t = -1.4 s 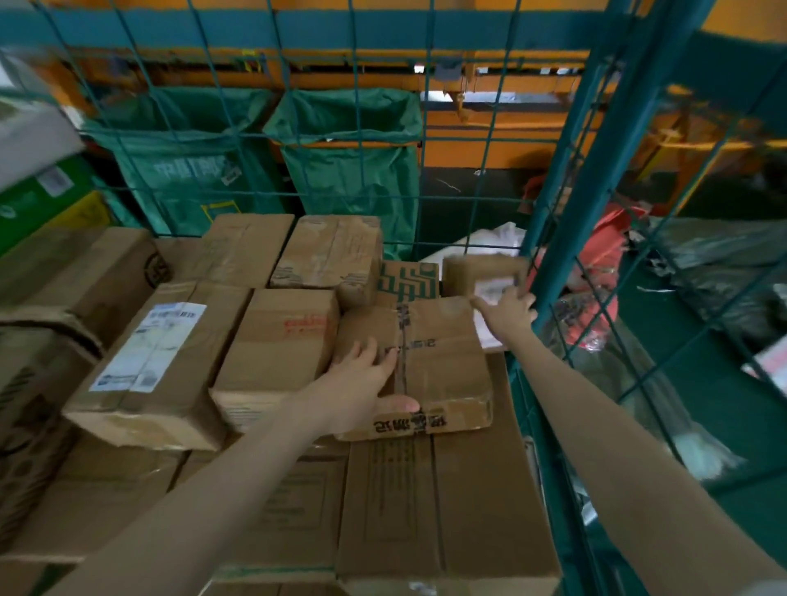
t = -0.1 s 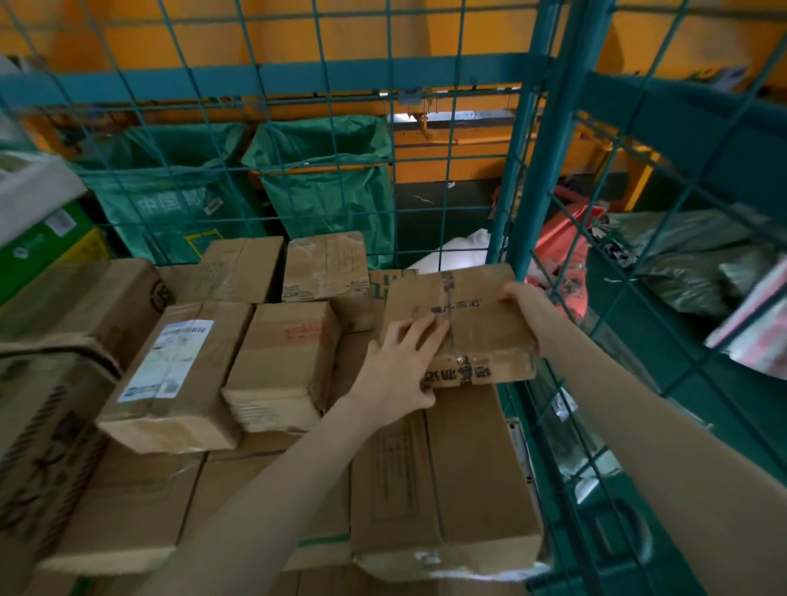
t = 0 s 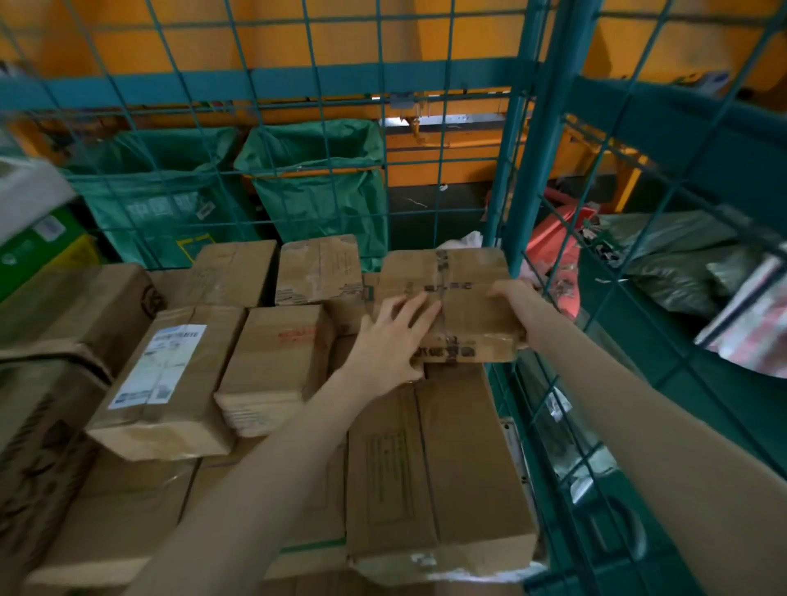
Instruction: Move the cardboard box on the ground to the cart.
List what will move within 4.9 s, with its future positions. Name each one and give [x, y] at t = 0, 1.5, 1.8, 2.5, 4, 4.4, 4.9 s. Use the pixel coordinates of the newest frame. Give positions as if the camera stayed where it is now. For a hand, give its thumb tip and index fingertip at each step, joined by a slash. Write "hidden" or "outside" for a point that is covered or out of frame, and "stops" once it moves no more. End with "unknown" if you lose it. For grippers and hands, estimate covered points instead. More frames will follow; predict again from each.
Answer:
taped brown box with black characters: [448, 304] [392, 266] [274, 275] [130, 269] [86, 387] [86, 387] hidden
left hand: [420, 368]/[431, 299] [365, 308]/[320, 291] [260, 314]/[204, 309] [137, 306]/[121, 291] outside outside unknown
right hand: [485, 291]/[496, 287] [449, 272]/[455, 273] [340, 272]/[351, 273] [220, 283]/[242, 271] outside unknown

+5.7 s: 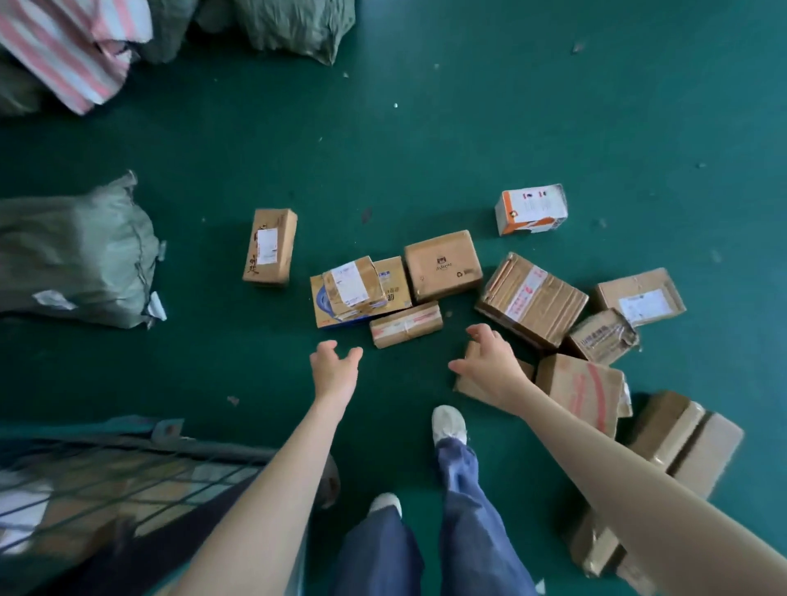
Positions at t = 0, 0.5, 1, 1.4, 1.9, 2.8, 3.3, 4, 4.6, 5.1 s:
taped brown parcel with white shipping label: [354, 286] [354, 286] [356, 286] [348, 293] [331, 318] outside outside hidden hidden hidden
narrow brown box with white and red tape: [406, 324] [406, 324] [402, 330] [410, 327] [439, 322] [420, 483] outside hidden hidden hidden
left hand: [356, 346]/[333, 343] [364, 314]/[345, 273] [364, 311]/[352, 265] [365, 319]/[338, 268] [370, 333]/[303, 288] outside outside unknown
right hand: [449, 364]/[468, 330] [414, 333]/[417, 297] [420, 336]/[414, 308] [436, 339]/[429, 304] [473, 357]/[484, 300] [477, 521]/[446, 438] outside unknown

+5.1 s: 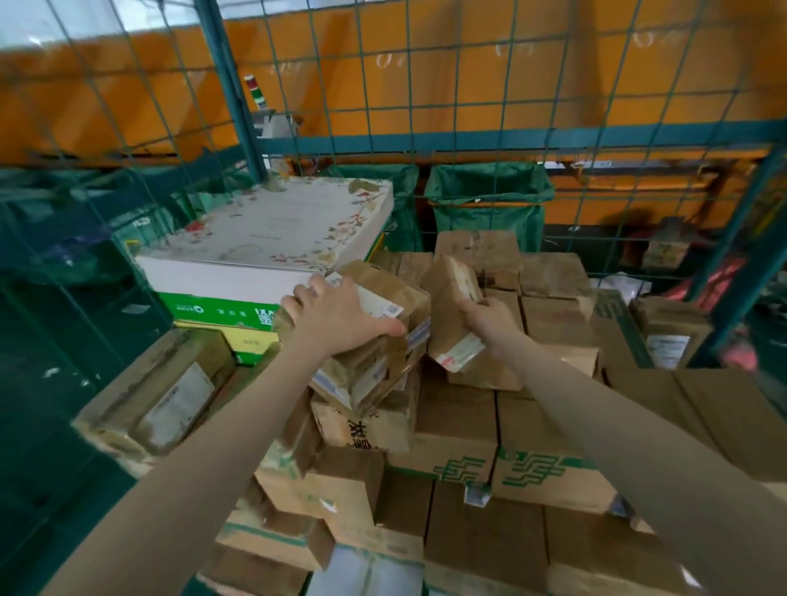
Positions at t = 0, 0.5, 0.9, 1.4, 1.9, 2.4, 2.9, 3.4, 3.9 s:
taped brown parcel with white shipping label: [365, 332] [442, 270] [629, 277] [734, 314] [647, 309] [647, 325] stops
narrow brown box with white and red tape: [455, 312] [508, 336] [508, 336] [508, 336] [490, 306] [494, 299] [529, 303] [646, 335] [578, 413]
left hand: [407, 322]/[348, 284] [510, 288]/[437, 213] [688, 325]/[651, 215] [644, 295]/[623, 253] [502, 305]/[459, 291] [507, 315]/[471, 295] [528, 326]/[505, 292] [593, 389]/[603, 327] [530, 439]/[543, 385]
right hand: [455, 292]/[469, 306] [530, 287]/[512, 297] [760, 279]/[673, 288] outside/[778, 332] [696, 290]/[709, 318] [688, 322]/[706, 325] [680, 325]/[707, 336] [690, 317]/[685, 315] [600, 402]/[602, 402]

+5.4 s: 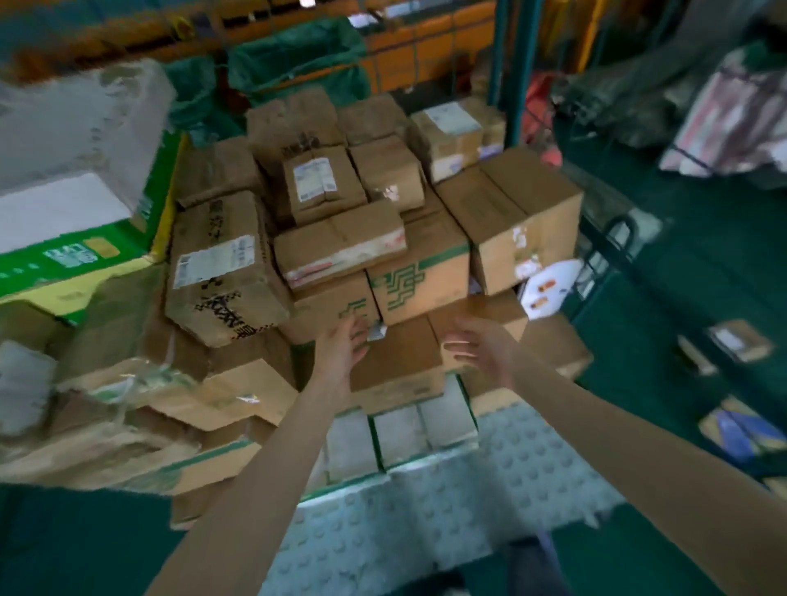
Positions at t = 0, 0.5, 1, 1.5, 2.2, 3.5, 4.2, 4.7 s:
left hand: [355, 319]/[363, 321] [500, 414]/[510, 425] outside outside outside outside outside outside
right hand: [457, 325]/[448, 328] [603, 484]/[588, 484] outside outside outside outside outside outside

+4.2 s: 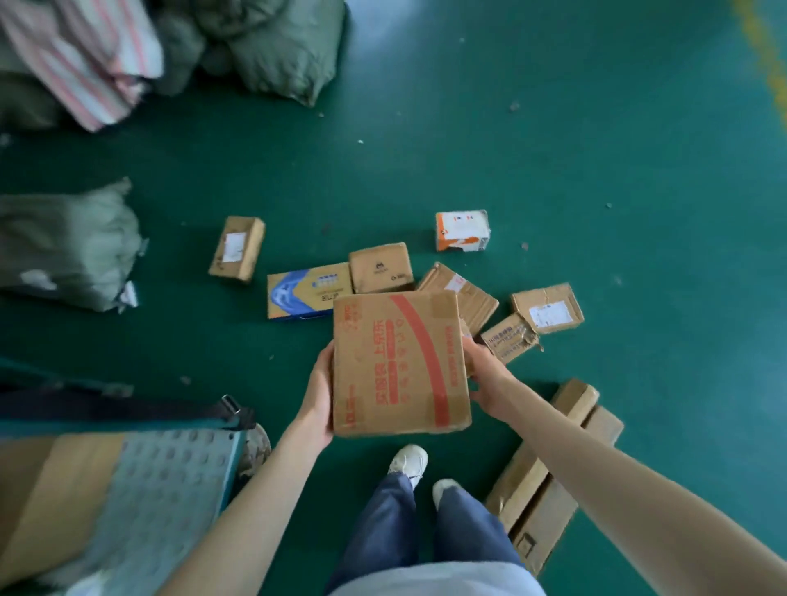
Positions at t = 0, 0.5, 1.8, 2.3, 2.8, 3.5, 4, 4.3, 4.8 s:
brown box with red curved stripe: [400, 362] [243, 495] outside outside outside outside hidden hidden hidden
left hand: [332, 346]/[367, 362] [149, 567]/[194, 544] unknown
right hand: [446, 323]/[452, 346] [250, 419]/[307, 407] outside outside outside outside unknown

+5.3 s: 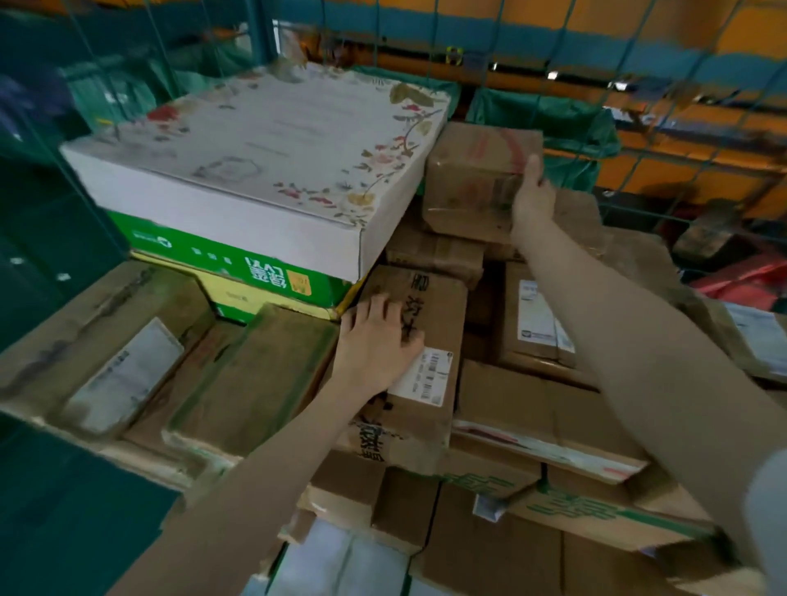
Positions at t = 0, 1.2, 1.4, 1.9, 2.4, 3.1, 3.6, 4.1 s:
brown box with red curved stripe: [480, 182] [502, 176] [502, 176] hidden hidden hidden hidden hidden
left hand: [417, 327]/[396, 297] [484, 318]/[477, 314] [623, 408]/[623, 413] outside unknown
right hand: [539, 153]/[539, 176] [595, 367]/[576, 364] [784, 534]/[753, 523] outside unknown

